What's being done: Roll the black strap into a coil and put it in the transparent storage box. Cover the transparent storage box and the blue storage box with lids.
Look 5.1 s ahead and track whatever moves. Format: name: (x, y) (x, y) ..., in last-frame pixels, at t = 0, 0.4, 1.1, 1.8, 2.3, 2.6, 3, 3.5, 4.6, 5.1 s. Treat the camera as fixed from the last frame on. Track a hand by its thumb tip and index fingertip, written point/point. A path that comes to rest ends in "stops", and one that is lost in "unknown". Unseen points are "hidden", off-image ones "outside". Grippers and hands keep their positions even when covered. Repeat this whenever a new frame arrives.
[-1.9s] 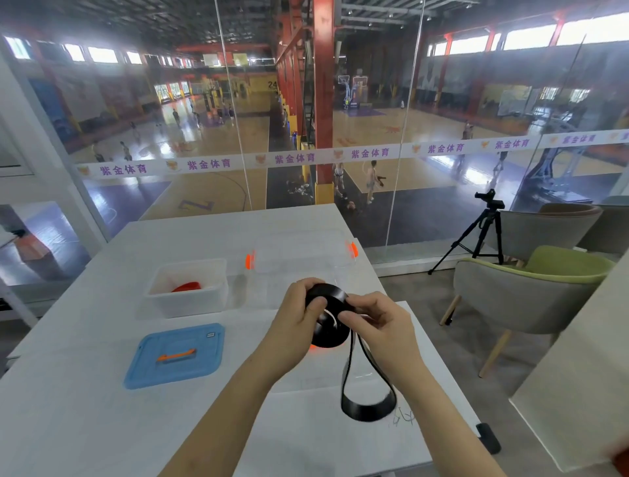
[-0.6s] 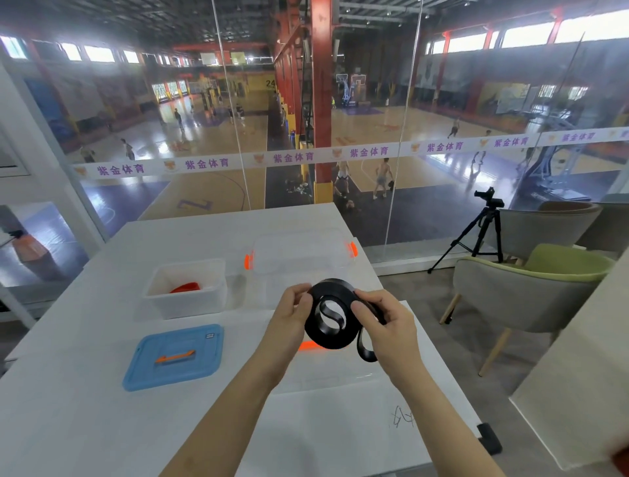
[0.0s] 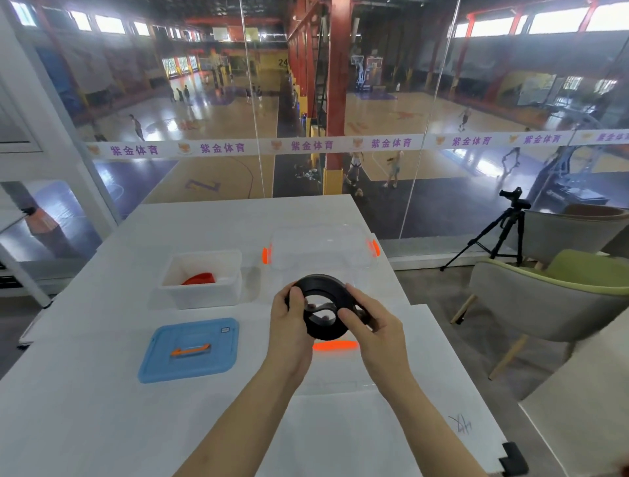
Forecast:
black strap: (322, 308) (287, 294) (292, 251) (293, 231) (292, 258) (290, 264) (294, 267) stops
transparent lid with orange handle: (334, 350) (334, 350) (334, 350) (334, 350) (334, 350) (334, 350) (334, 350) (334, 350) (334, 350) (335, 364)
left hand: (297, 288)/(305, 285) (283, 281)/(284, 261) (286, 245)/(288, 234) (285, 228)/(286, 222) (271, 258)/(270, 240) (269, 258)/(268, 240) (270, 262)/(270, 239) (271, 261)/(271, 239) (289, 311)/(287, 296) (292, 354)/(283, 338)
right hand: (344, 311)/(346, 286) (314, 289)/(310, 270) (301, 255)/(305, 242) (301, 230)/(303, 224) (298, 255)/(301, 252) (298, 261)/(300, 258) (301, 264)/(303, 260) (302, 266)/(309, 263) (342, 302)/(340, 296) (373, 349)/(376, 337)

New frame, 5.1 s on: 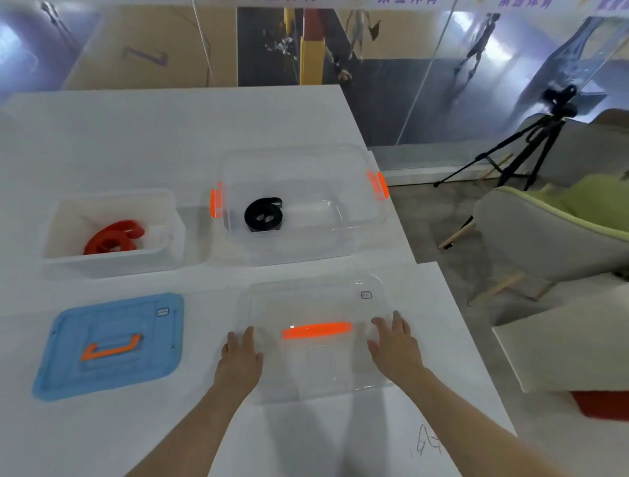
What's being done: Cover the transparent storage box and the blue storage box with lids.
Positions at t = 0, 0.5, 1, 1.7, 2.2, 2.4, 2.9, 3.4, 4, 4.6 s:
transparent lid with orange handle: (316, 333) (318, 335) (317, 277) (303, 195) (299, 195) (299, 194) (300, 192) (300, 190) stops
left hand: (259, 351)/(247, 326) (261, 350)/(238, 331) (250, 301)/(229, 276) (228, 204)/(227, 183) (233, 205)/(217, 188) (243, 203)/(218, 188) (248, 203)/(219, 185) (249, 203)/(218, 186) (211, 266)/(198, 245) (59, 356)/(51, 334)
right hand: (370, 340)/(374, 320) (377, 345)/(388, 329) (381, 289)/(392, 277) (359, 196)/(366, 183) (354, 194)/(365, 176) (352, 194)/(363, 176) (352, 196)/(365, 177) (352, 196)/(364, 177) (259, 251)/(259, 237) (145, 343)/(157, 319)

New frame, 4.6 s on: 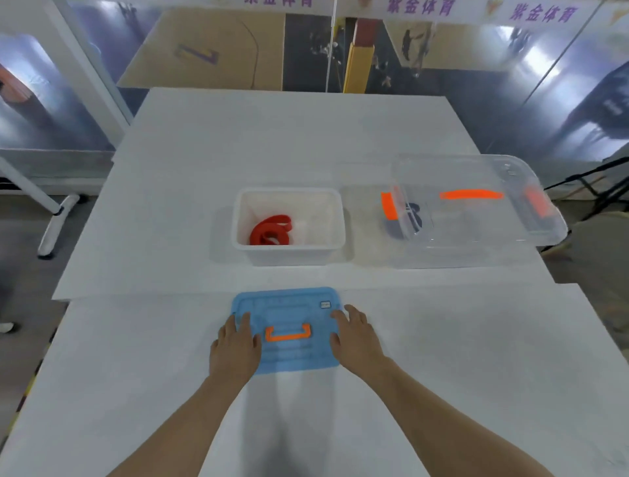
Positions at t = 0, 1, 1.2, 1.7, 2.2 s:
blue lid with orange handle: (288, 329) (286, 232) (288, 215) stops
left hand: (258, 335)/(244, 314) (246, 242)/(227, 222) (252, 227)/(234, 204) (269, 240)/(247, 219) (270, 236)/(250, 216)
right hand: (333, 332)/(335, 311) (334, 246)/(334, 228) (329, 226)/(331, 209) (314, 239)/(327, 219) (319, 236)/(329, 219)

